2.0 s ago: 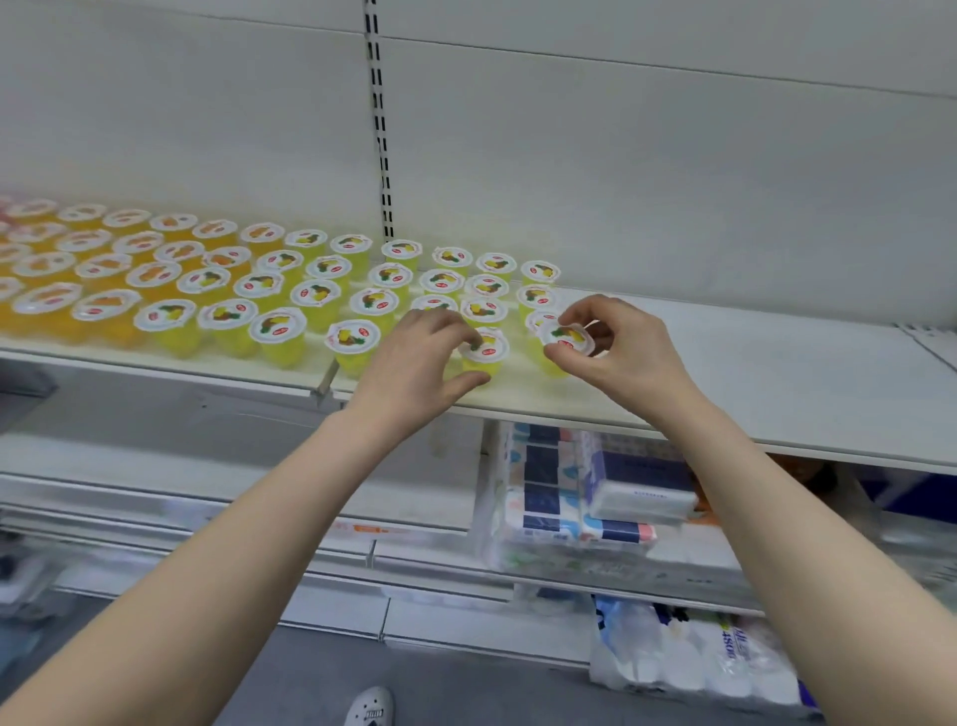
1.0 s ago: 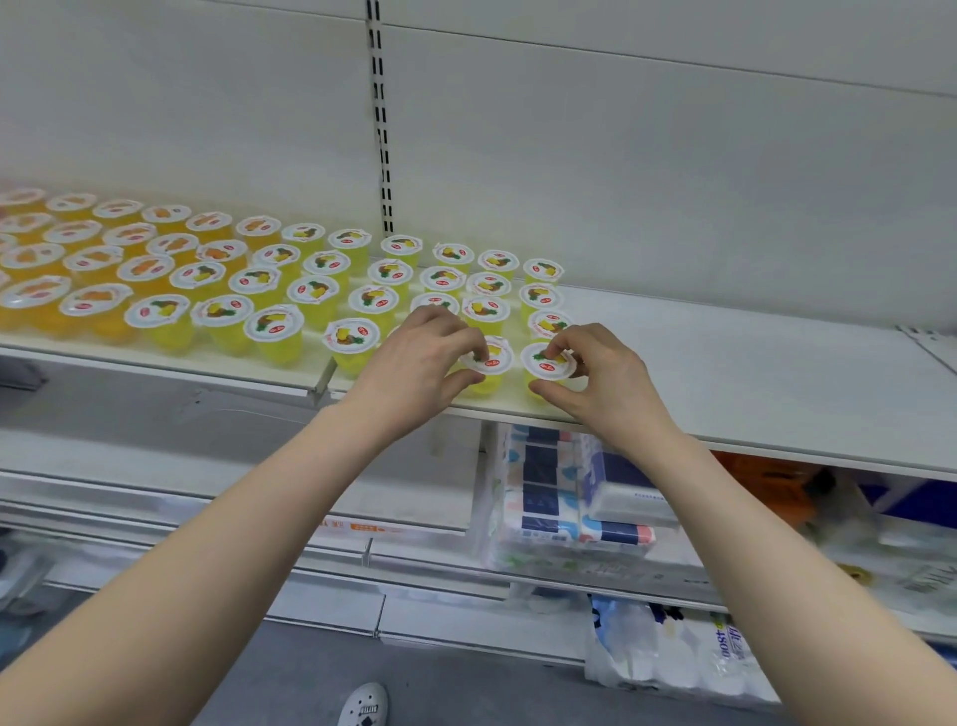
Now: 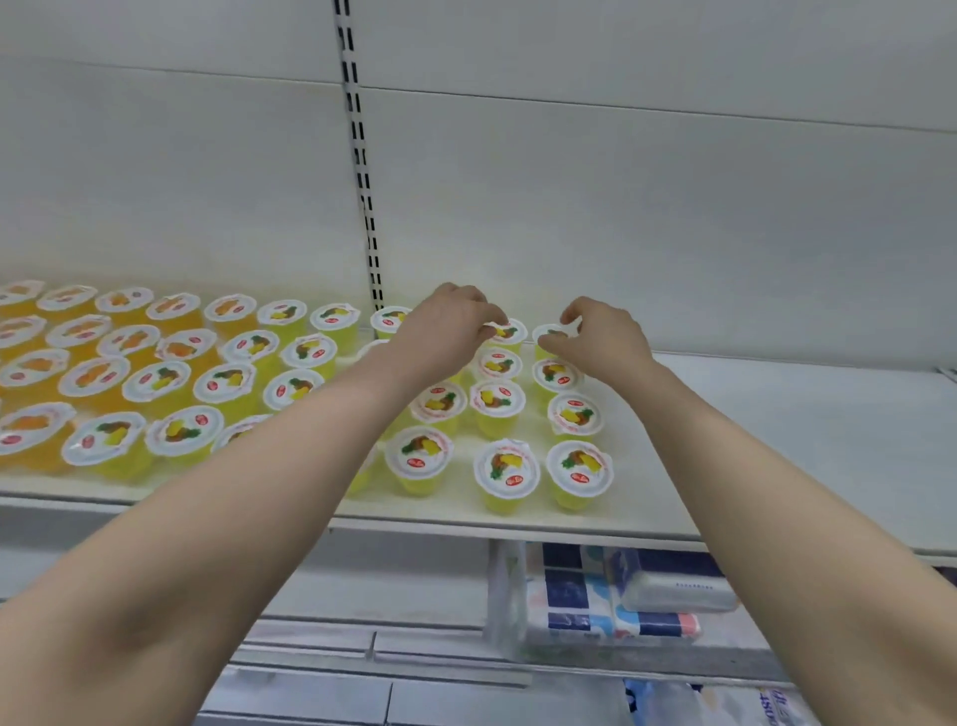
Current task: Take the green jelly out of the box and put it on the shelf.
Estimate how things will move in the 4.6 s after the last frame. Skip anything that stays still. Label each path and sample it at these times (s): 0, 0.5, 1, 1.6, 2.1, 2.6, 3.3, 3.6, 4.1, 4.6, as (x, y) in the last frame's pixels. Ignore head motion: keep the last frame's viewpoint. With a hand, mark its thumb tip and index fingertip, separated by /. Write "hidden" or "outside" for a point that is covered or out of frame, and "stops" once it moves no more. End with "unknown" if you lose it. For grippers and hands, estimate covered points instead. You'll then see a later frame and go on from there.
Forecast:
left hand: (493, 326)/(504, 318) (493, 328)/(509, 323) (510, 331)/(508, 318) (525, 369)/(498, 341) (532, 353)/(504, 327) (519, 405)/(499, 377) (546, 497)/(501, 444) (529, 499)/(509, 445) (374, 503)/(351, 434) (345, 486)/(335, 441)
right hand: (544, 335)/(563, 319) (543, 327)/(560, 319) (549, 349)/(563, 341) (545, 365)/(565, 358) (562, 371)/(586, 372) (564, 409)/(592, 399) (555, 494)/(581, 454) (577, 493)/(594, 449) (442, 471)/(462, 426) (408, 488)/(426, 447)

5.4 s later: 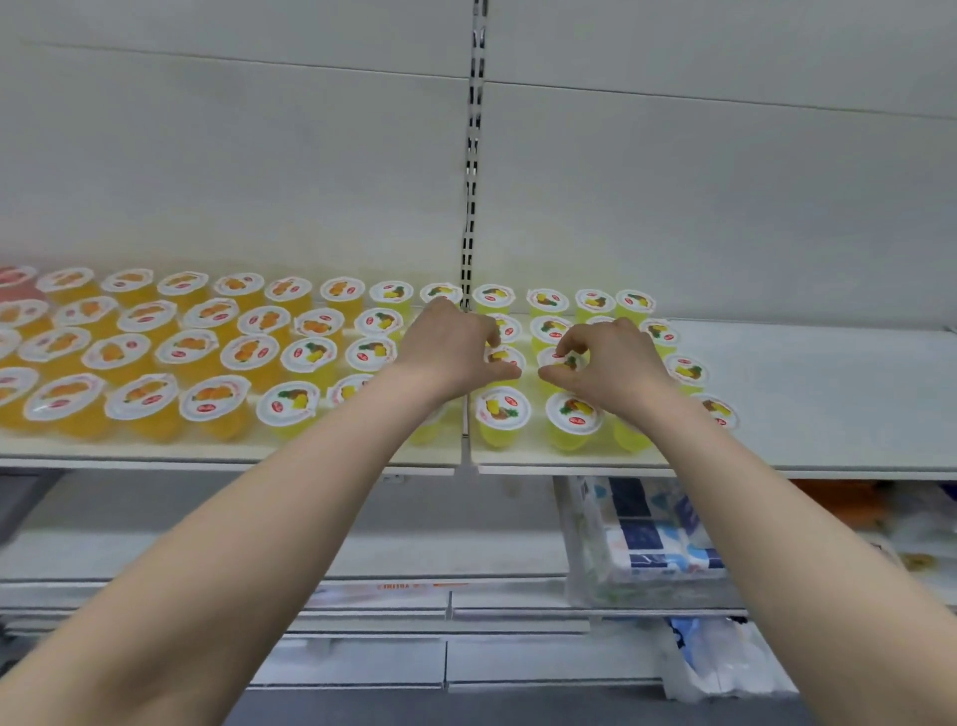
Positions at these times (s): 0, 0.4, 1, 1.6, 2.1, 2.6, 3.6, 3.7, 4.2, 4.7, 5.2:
left hand: (519, 367)/(493, 343) (518, 318)/(489, 296) (492, 302)/(465, 290) (390, 287)/(388, 264) (399, 292)/(397, 271) (374, 308)/(372, 307) (373, 428)/(371, 380) (372, 432)/(370, 381) (255, 442)/(239, 362) (222, 428)/(211, 380) (207, 331)/(213, 314)
right hand: (542, 363)/(558, 353) (539, 328)/(552, 314) (524, 301)/(542, 292) (420, 293)/(447, 285) (423, 294)/(441, 287) (418, 319)/(443, 303) (403, 422)/(423, 387) (400, 425)/(424, 389) (310, 405)/(331, 365) (278, 430)/(292, 391) (289, 332)/(315, 317)

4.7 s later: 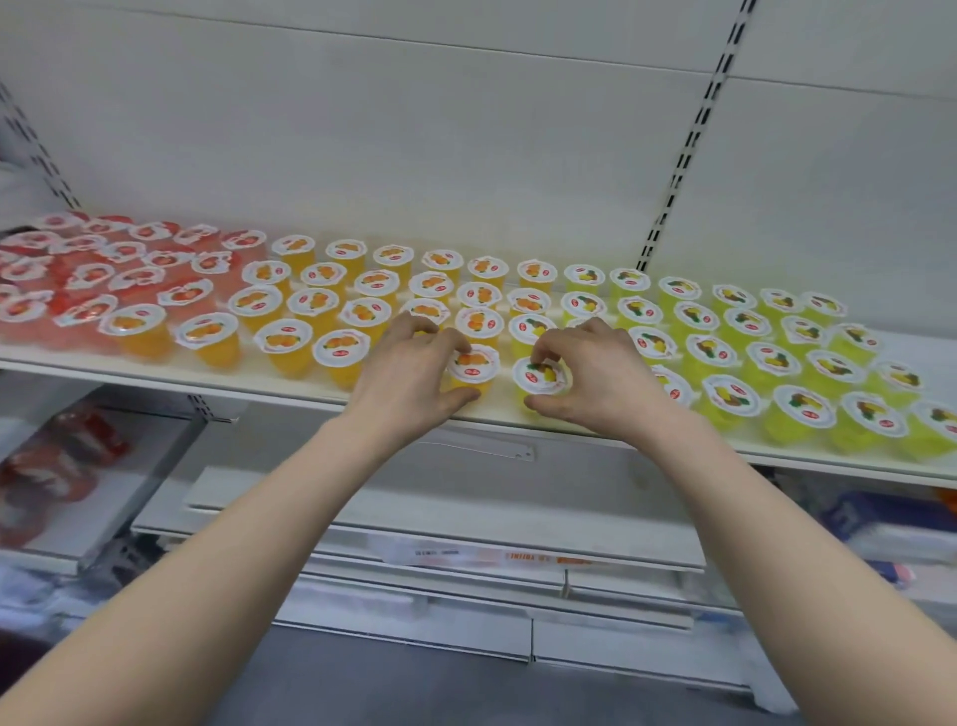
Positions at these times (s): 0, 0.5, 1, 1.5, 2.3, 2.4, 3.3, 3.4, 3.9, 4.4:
left hand: (475, 389)/(460, 345) (469, 300)/(459, 286) (503, 297)/(472, 280) (502, 285)/(481, 274) (451, 279)/(440, 271) (403, 285)/(397, 281) (348, 378)/(345, 332) (347, 381)/(345, 333) (341, 284)/(344, 273) (379, 273)/(385, 263)
right hand: (530, 396)/(537, 362) (529, 308)/(543, 296) (511, 293)/(533, 286) (517, 299)/(537, 297) (503, 316)/(514, 296) (478, 320)/(485, 305) (400, 383)/(404, 343) (394, 385)/(402, 344) (431, 281)/(440, 274) (409, 280)/(439, 268)

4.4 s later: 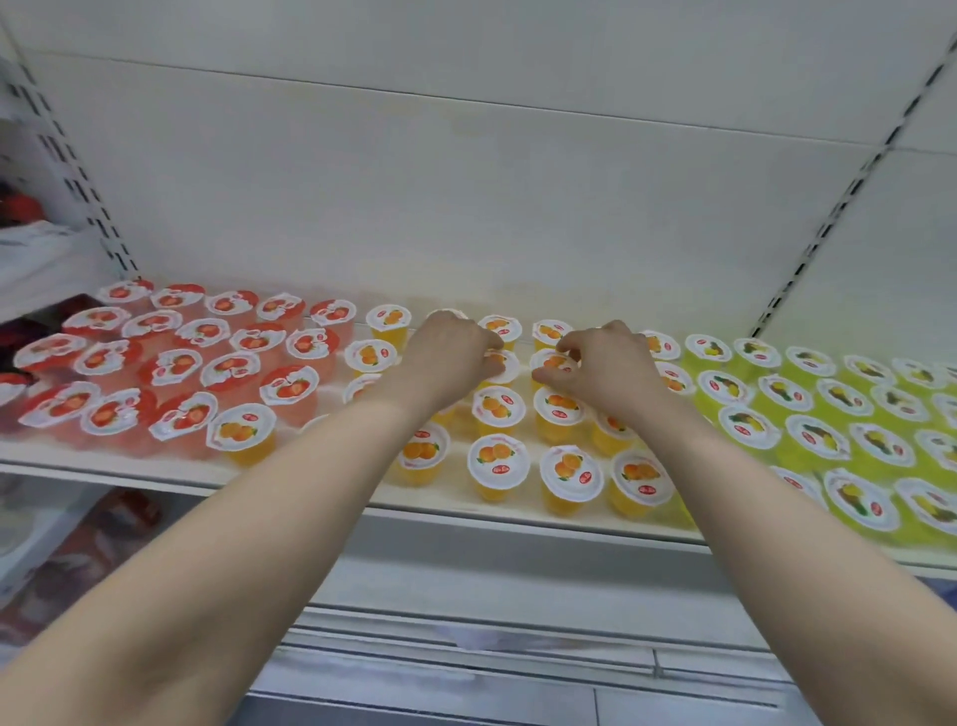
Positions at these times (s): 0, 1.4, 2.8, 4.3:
left hand: (501, 356)/(499, 341) (386, 409)/(379, 371) (342, 459)/(333, 413) (342, 374)/(329, 354)
right hand: (535, 364)/(557, 345) (399, 392)/(438, 375) (390, 474)/(422, 431) (393, 376)/(422, 364)

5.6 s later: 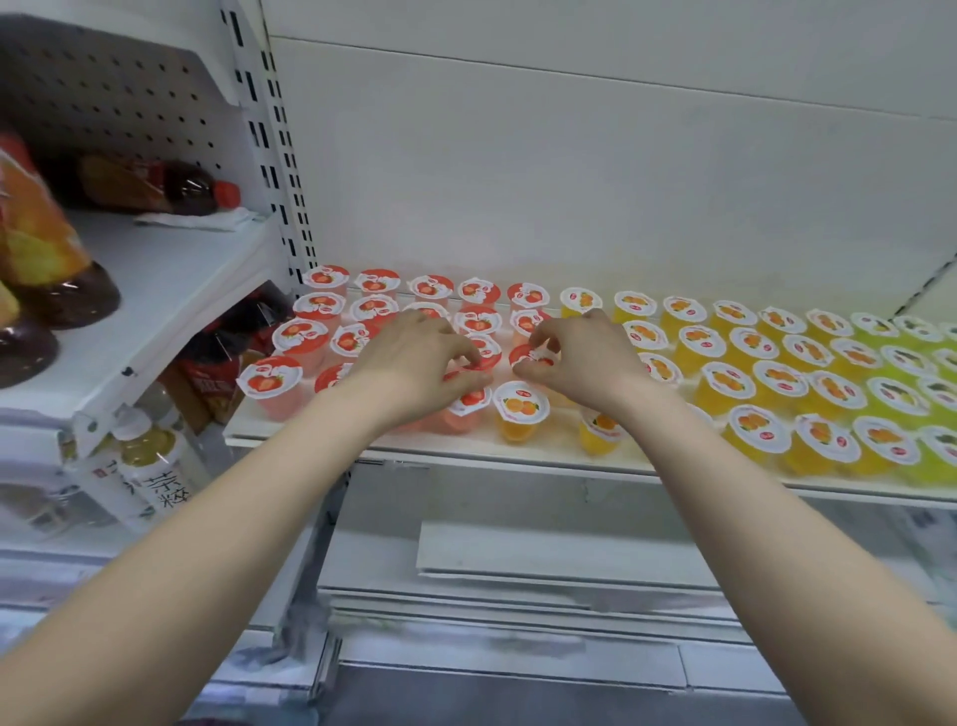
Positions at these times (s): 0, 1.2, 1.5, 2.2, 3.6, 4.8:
left hand: (491, 373)/(479, 364) (410, 438)/(397, 357) (416, 422)/(401, 376) (362, 407)/(347, 373) (325, 334)/(306, 315) (200, 520)/(190, 479)
right hand: (515, 359)/(529, 346) (460, 436)/(466, 373) (458, 428)/(453, 382) (404, 424)/(407, 375) (332, 350)/(363, 336) (318, 485)/(316, 413)

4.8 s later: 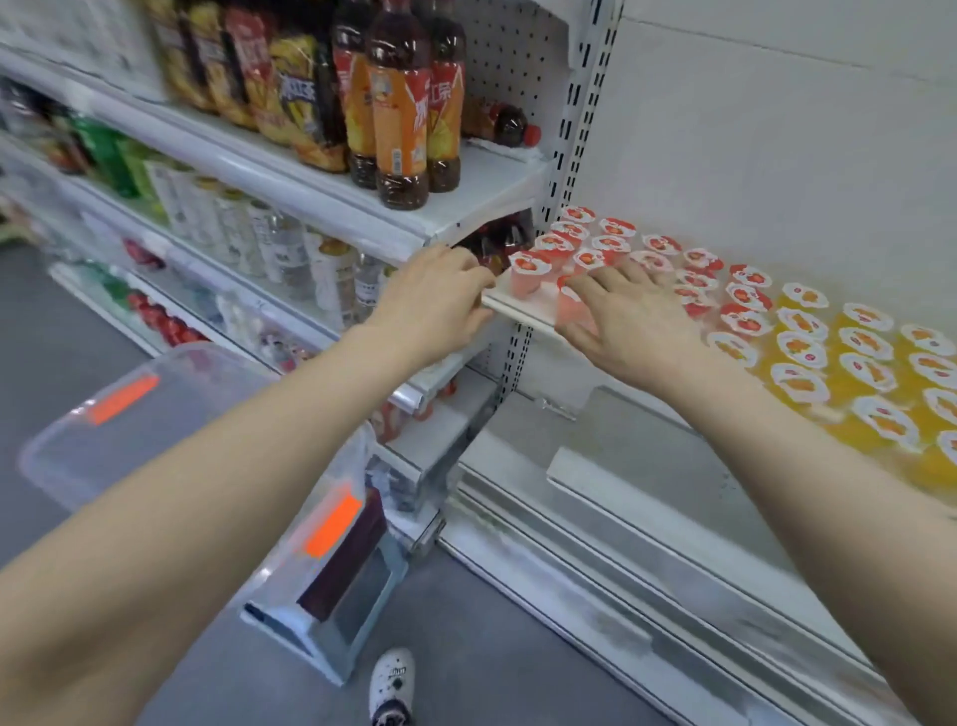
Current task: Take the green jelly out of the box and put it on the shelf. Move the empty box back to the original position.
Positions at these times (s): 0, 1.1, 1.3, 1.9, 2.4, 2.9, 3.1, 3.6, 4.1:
clear plastic box with orange latches: (194, 464) (175, 468) (111, 495) outside outside hidden hidden hidden hidden
left hand: (496, 307)/(492, 286) (126, 548)/(87, 534) (42, 603)/(27, 572) outside outside unknown
right hand: (562, 321)/(571, 281) (282, 408)/(299, 396) (219, 426)/(231, 426) outside outside unknown

